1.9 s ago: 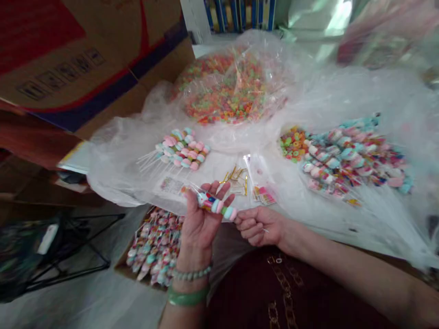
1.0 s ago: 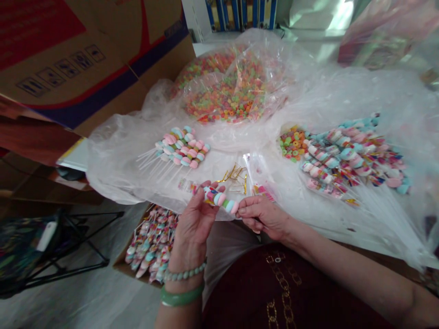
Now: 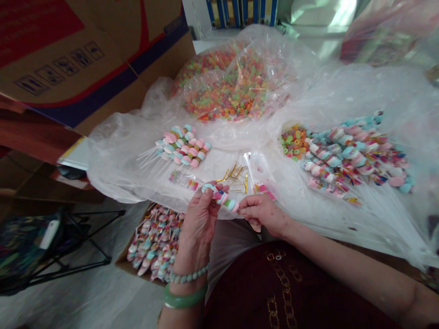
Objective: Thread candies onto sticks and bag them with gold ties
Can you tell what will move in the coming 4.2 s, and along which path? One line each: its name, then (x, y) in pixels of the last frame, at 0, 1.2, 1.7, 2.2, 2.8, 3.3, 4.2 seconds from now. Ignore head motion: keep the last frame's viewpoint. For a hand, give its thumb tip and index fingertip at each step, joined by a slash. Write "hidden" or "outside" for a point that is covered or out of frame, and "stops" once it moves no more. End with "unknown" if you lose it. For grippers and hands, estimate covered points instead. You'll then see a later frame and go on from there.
pastel marshmallow skewer: (219, 197) (221, 202) (220, 206) (219, 205) (221, 198) (219, 200) (219, 196)
left hand: (213, 187)/(215, 183) (205, 188)/(208, 186) (199, 187)/(206, 187) (202, 188)/(208, 187) (209, 184)/(213, 185) (202, 186)/(208, 181) (216, 185)/(223, 188)
right hand: (239, 214)/(238, 215) (245, 209)/(242, 214) (237, 217)/(234, 222) (238, 221)/(235, 228) (243, 210)/(240, 216) (237, 212)/(236, 217) (237, 215)/(241, 215)

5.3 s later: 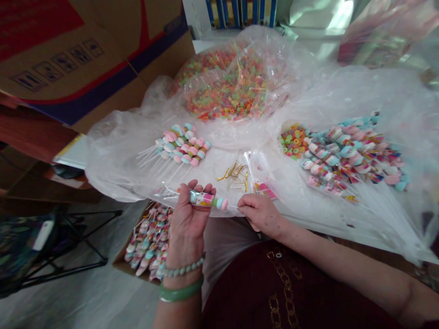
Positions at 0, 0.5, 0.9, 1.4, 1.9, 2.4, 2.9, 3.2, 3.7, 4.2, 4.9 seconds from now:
pastel marshmallow skewer: (207, 199) (212, 195) (212, 195) (209, 195) (212, 190) (208, 187) (207, 195) (211, 192) (209, 195) stops
clear printed candy bag: (190, 196) (199, 191) (201, 191) (197, 193) (205, 186) (204, 185) (200, 191) (205, 187) (201, 193) stops
left hand: (186, 182)/(196, 183) (199, 182)/(209, 182) (205, 186)/(213, 186) (195, 186)/(198, 183) (206, 184)/(215, 184) (211, 181)/(215, 181) (193, 184)/(199, 181) (208, 181)/(212, 181) (190, 184)/(197, 182) (193, 182)/(202, 180) (191, 184)/(196, 179)

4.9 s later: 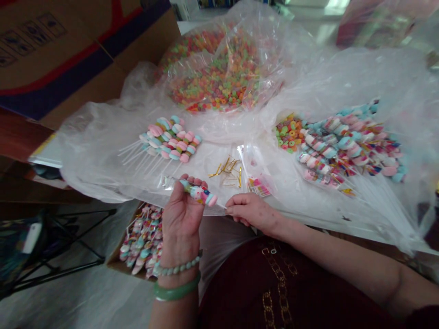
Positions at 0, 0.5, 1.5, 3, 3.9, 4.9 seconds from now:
pastel marshmallow skewer: (198, 192) (200, 192) (188, 171) (259, 106) (248, 112) (241, 123)
clear printed candy bag: (191, 189) (194, 189) (188, 170) (259, 106) (248, 112) (241, 123)
left hand: (179, 183)/(184, 177) (192, 180)/(192, 178) (180, 148)/(180, 148) (254, 138)/(257, 122) (250, 133)/(250, 128) (242, 138)/(245, 135)
right hand: (228, 212)/(228, 218) (233, 205)/(235, 213) (221, 197)/(224, 198) (279, 139)/(278, 145) (264, 135)/(267, 141) (260, 148)/(264, 145)

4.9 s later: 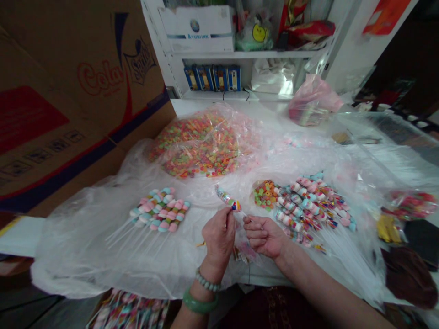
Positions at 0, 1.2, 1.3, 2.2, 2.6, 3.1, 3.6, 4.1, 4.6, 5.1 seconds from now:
pastel marshmallow skewer: (228, 200) (219, 213) (219, 214) (199, 225) (201, 227) (177, 229) (190, 221) (207, 221) (211, 217) (196, 216)
clear printed candy bag: (228, 200) (219, 213) (219, 214) (199, 225) (201, 227) (177, 229) (190, 221) (207, 221) (211, 217) (196, 216)
gold twist tie: hidden hidden hidden hidden hidden hidden (216, 221) (223, 226) (218, 233) (214, 234)
left hand: (230, 213)/(232, 209) (237, 219)/(238, 218) (234, 218)/(238, 217) (216, 235)/(221, 227) (205, 246)/(211, 259) (176, 247)/(178, 256) (192, 234)/(195, 239) (210, 237)/(213, 237) (215, 231)/(216, 230) (203, 228)/(203, 227)
right hand: (246, 220)/(248, 220) (242, 230)/(238, 220) (241, 232)/(232, 226) (217, 241)/(213, 240) (194, 242)/(198, 235) (209, 247)/(207, 251) (221, 225)/(215, 218) (229, 225)/(225, 222) (225, 238)/(216, 239) (227, 237)/(225, 236)

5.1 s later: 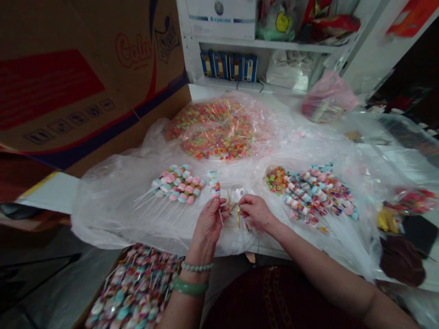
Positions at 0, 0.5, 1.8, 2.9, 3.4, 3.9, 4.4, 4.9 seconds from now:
pastel marshmallow skewer: (215, 188) (235, 194) (248, 257) (263, 227) (325, 171) hidden hidden hidden
clear printed candy bag: (215, 188) (235, 194) (248, 257) (263, 227) (325, 171) hidden hidden hidden
left hand: (220, 199)/(220, 198) (236, 207)/(233, 213) (243, 232)/(233, 239) (255, 222)/(265, 219) (230, 220)/(231, 222) (262, 236)/(266, 225) (253, 230)/(257, 224) (246, 225)/(247, 223)
right hand: (241, 209)/(238, 208) (237, 209)/(231, 211) (245, 236)/(246, 242) (272, 231)/(270, 232) (328, 181)/(327, 183) (251, 215)/(242, 213) (270, 203)/(266, 205) (267, 203)/(263, 207)

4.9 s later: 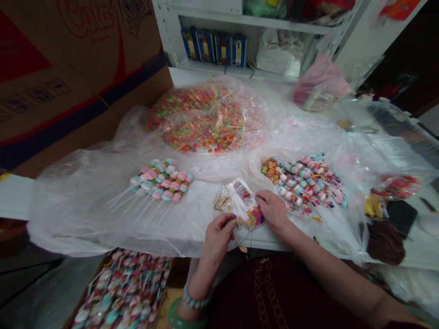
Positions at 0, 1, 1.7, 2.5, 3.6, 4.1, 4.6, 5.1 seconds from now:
clear printed candy bag: (246, 203) (119, 260) (177, 225) (205, 210) hidden hidden hidden hidden
pastel marshmallow skewer: hidden (170, 192) (187, 201) (206, 191) (193, 222) (198, 227) (203, 232) (203, 221)
left hand: (237, 221)/(238, 220) (126, 243)/(131, 247) (188, 219)/(188, 223) (181, 174)/(183, 177) (180, 214)/(182, 209) unknown
right hand: (259, 197)/(255, 201) (157, 216)/(158, 216) (195, 225)/(198, 231) (224, 205)/(225, 210) (211, 237)/(212, 243) unknown

